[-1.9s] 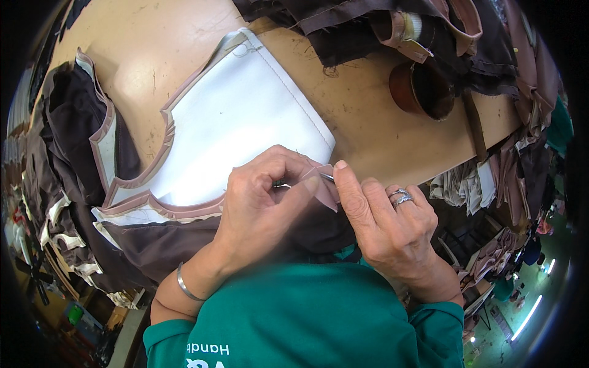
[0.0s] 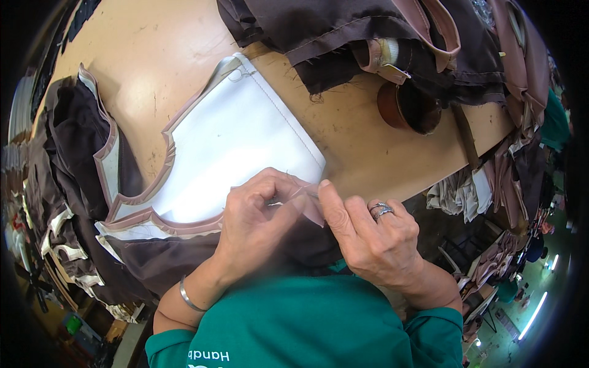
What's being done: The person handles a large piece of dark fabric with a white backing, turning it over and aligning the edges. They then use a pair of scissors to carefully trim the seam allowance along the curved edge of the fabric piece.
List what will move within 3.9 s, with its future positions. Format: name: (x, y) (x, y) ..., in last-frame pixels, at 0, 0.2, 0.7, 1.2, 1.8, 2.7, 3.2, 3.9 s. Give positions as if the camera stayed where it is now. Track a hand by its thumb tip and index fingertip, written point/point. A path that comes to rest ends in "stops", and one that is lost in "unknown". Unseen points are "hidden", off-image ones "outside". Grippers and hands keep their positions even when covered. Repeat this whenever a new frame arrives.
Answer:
black thread snips: (316, 195) (315, 195) (335, 185) (322, 178) (315, 195) stops
left hand: (301, 200)/(303, 201) (301, 200)/(301, 203) (300, 204)/(300, 203) (288, 205)/(286, 203) (299, 195)/(299, 201) (301, 194)/(301, 199) (299, 197)/(301, 199) (302, 197)/(306, 200)
right hand: (340, 213)/(335, 185) (339, 212)/(335, 186) (313, 204)/(310, 164) (308, 193)/(302, 157) (339, 216)/(333, 187) (336, 209)/(331, 179) (339, 210)/(332, 179) (344, 213)/(335, 181)

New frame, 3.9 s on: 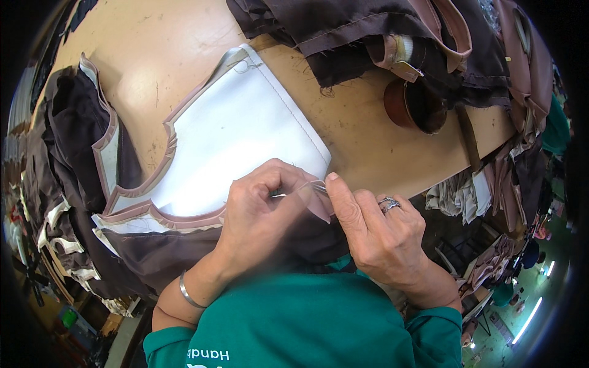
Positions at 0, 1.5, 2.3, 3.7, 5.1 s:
black thread snips: (323, 189) (334, 165) (326, 188) (325, 185) (338, 186)
right hand: (349, 209)/(341, 177) (316, 185)/(321, 148) (351, 207)/(343, 175) (347, 206)/(343, 175) (347, 203)/(344, 169)

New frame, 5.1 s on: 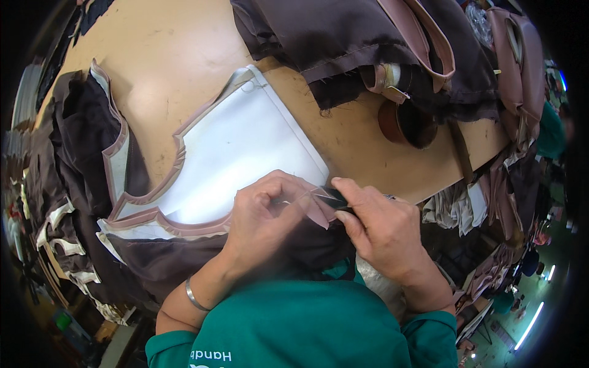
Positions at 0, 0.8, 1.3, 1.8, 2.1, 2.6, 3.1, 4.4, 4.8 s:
dark fabric bag lining with pink and white trim: (199, 253) (198, 254) (198, 252) (200, 253) (200, 253) (200, 252) (201, 253) (170, 286) (223, 315)
black thread snips: (335, 198) (329, 168) (323, 197) (325, 198) (325, 197) (322, 195) (320, 194) (324, 197) (189, 211)
left hand: (306, 201)/(308, 204) (298, 201)/(297, 204) (309, 197)/(310, 199) (308, 201)/(311, 202) (312, 202)/(311, 205) (310, 201)/(313, 202) (309, 200)/(311, 200) (248, 235)/(256, 240) (204, 325)/(152, 278)
right hand: (344, 213)/(341, 182) (313, 188)/(315, 154) (348, 220)/(338, 186) (348, 217)/(339, 185) (344, 216)/(339, 184) (339, 211)/(339, 185) (344, 210)/(335, 181) (319, 234)/(284, 177) (191, 251)/(161, 220)

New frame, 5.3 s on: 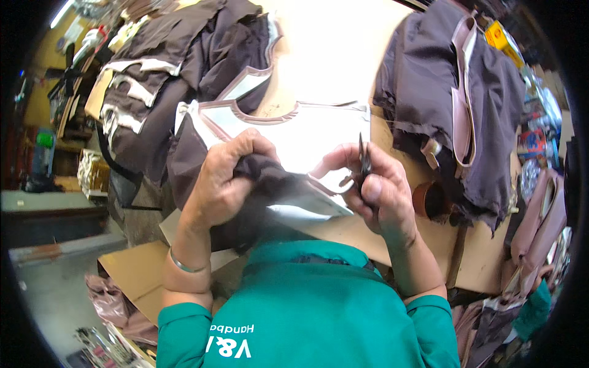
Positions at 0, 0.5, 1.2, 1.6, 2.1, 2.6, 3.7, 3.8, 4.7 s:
dark fabric bag lining with pink and white trim: (256, 198) (257, 189) (229, 166) (231, 168) (241, 172) (243, 179) (249, 185) stops
black thread snips: (364, 164) (355, 143) (337, 137) (343, 137) (342, 152) (350, 159) (330, 177) (329, 177) (339, 162)
left hand: (241, 180)/(269, 160) (292, 164)/(318, 153) (302, 153)/(294, 143) (296, 159)/(291, 161) (313, 171)/(302, 172) (312, 176)/(308, 178) (315, 185)/(311, 185) (315, 186)/(311, 186) (311, 193)/(303, 191)
right hand: (359, 193)/(330, 155) (333, 159)/(331, 142) (316, 155)/(317, 147) (328, 149)/(328, 147) (325, 163)/(325, 161) (338, 167)/(345, 145) (349, 191)/(338, 167) (347, 192)/(337, 168) (326, 172)/(330, 147)

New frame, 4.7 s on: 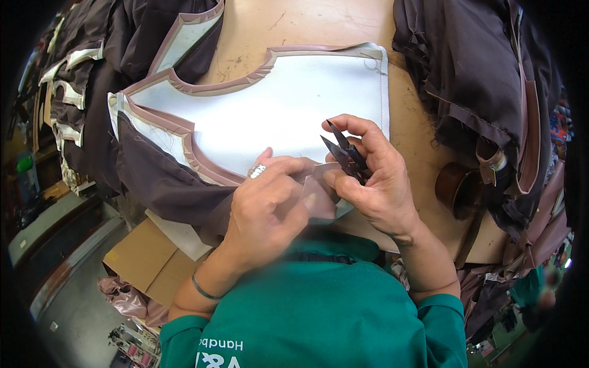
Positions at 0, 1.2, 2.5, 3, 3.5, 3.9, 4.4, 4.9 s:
dark fabric bag lining with pink and white trim: (210, 206) (213, 208) (212, 210) (195, 210) (173, 223) (206, 214) (208, 214) (246, 237)
black thread snips: (347, 155) (324, 183) (352, 140) (395, 143) stops
left hand: (306, 201)/(294, 201) (303, 202)/(289, 205) (308, 221)/(297, 211) (299, 196)/(284, 191) (297, 156)/(300, 152) (345, 221)/(373, 208) (377, 234)/(385, 209) (410, 219)/(413, 210)
right hand: (328, 171)/(330, 125) (350, 198)/(336, 165) (332, 163)/(334, 129) (387, 167)/(406, 133) (335, 172)/(345, 123) (388, 211)/(413, 156) (392, 233)/(410, 191) (405, 227)/(424, 186)

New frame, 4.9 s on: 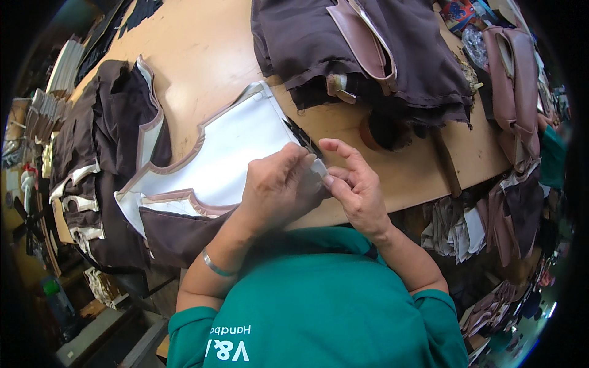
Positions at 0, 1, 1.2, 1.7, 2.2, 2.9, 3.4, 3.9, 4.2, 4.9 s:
dark fabric bag lining with pink and white trim: (210, 228) (209, 218) (224, 212) (225, 214) (231, 212) (255, 179) (494, 184) (536, 261) (532, 209) (522, 204)
left hand: (315, 170)/(309, 162) (314, 176)/(310, 171) (323, 181)/(316, 173) (317, 171)/(312, 165) (318, 172)/(315, 166) (208, 177)/(204, 168) (400, 256)/(390, 150) (418, 179)/(437, 165) (412, 178)/(429, 167) (413, 180)/(430, 169)
right hand: (327, 180)/(323, 145) (334, 176)/(334, 145) (339, 174)/(338, 140) (335, 163)/(337, 138) (335, 160)/(335, 131) (295, 184)/(320, 121) (428, 229)/(436, 188) (544, 266)/(546, 259) unknown

